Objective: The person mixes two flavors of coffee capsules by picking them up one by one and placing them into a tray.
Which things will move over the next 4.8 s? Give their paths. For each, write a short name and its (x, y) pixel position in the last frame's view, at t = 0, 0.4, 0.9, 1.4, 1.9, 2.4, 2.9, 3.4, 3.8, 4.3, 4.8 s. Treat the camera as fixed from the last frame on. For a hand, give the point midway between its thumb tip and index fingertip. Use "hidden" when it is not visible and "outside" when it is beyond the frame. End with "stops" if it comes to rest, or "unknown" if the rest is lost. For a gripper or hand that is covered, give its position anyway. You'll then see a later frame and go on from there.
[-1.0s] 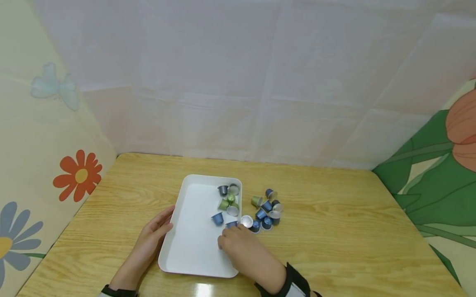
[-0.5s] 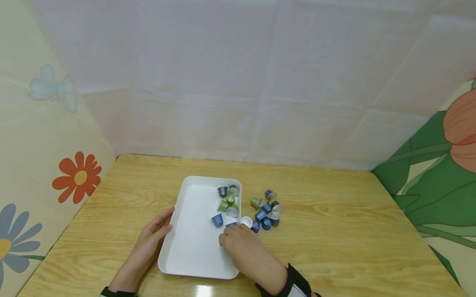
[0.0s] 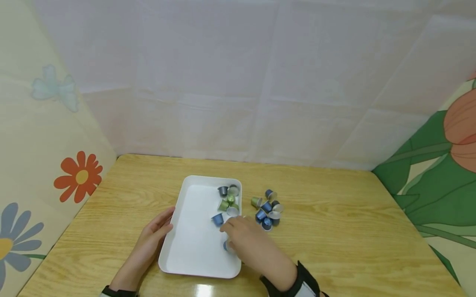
blue coffee capsule: (274, 219) hidden hidden hidden (274, 217) (275, 218) (274, 220) (276, 220) (278, 219) (269, 219) (255, 221)
right hand: (235, 238) (247, 225) (264, 218) (273, 221) (282, 221) (284, 221) (283, 222) (284, 225) (287, 222) (280, 221) (264, 225)

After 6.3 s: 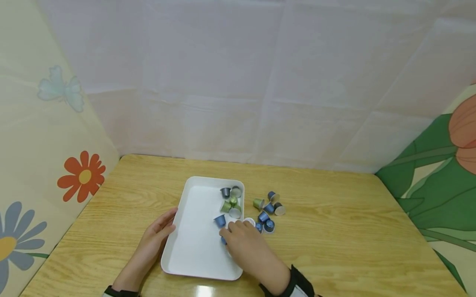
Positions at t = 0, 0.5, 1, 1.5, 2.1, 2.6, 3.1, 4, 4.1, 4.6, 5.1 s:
right hand: (233, 241) (233, 241) (236, 238) (245, 228) (263, 226) (274, 227) (277, 228) (278, 226) stops

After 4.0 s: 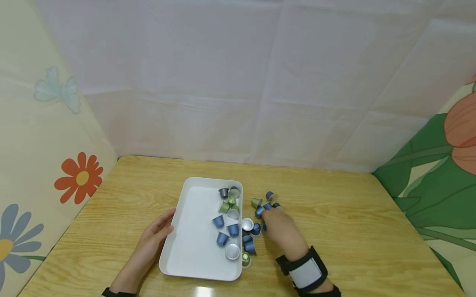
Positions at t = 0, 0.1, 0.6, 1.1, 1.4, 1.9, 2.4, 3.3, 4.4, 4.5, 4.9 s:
blue coffee capsule: (264, 226) (265, 226) (266, 223) (266, 220) (261, 222) (244, 228) (224, 248) hidden (222, 259) stops
right hand: (276, 226) (277, 226) (279, 224) (278, 223) (272, 227) (255, 232) (237, 247) (232, 259) (235, 251) (236, 249) (248, 235)

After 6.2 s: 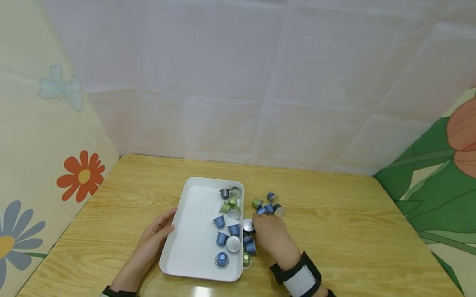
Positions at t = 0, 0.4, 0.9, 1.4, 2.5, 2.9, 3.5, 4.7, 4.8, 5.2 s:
blue coffee capsule: (254, 230) (255, 230) (257, 229) (258, 229) (250, 235) (243, 240) (224, 253) (206, 266) stops
right hand: (266, 230) (266, 230) (270, 229) (270, 232) (262, 242) (256, 245) (240, 251) (221, 266) (221, 266) (219, 262)

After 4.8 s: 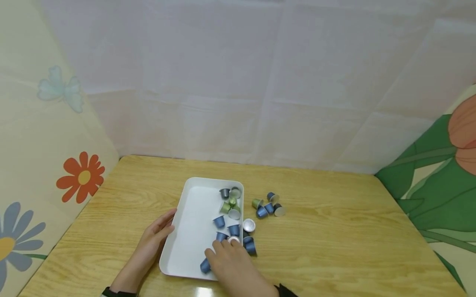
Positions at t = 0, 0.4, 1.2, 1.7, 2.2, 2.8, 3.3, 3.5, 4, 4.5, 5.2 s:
blue coffee capsule: (249, 225) (249, 225) (249, 225) (249, 225) (249, 225) (245, 225) (245, 225) (245, 225) (245, 224) (244, 223) (238, 226)
left hand: (185, 218) (184, 218) (177, 215) stops
right hand: (221, 266) (219, 263) (234, 236) (247, 225) (253, 224) (254, 225) (253, 226) (253, 227) (253, 226) (252, 226) (245, 229)

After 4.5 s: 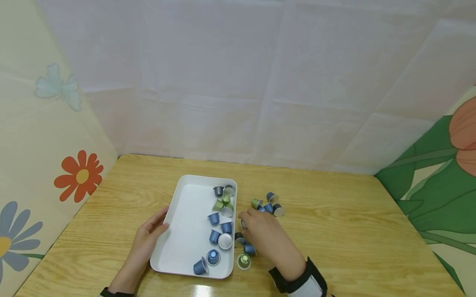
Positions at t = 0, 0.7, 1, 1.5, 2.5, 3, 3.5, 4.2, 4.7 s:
blue coffee capsule: (225, 242) (225, 242) (225, 242) hidden hidden hidden (222, 253) stops
blue coffee capsule: (244, 224) (237, 226) (231, 231) hidden hidden hidden (225, 239) stops
right hand: (251, 226) (244, 229) (238, 233) (226, 248) (221, 253) (219, 256) (229, 275) (251, 280) (250, 280)

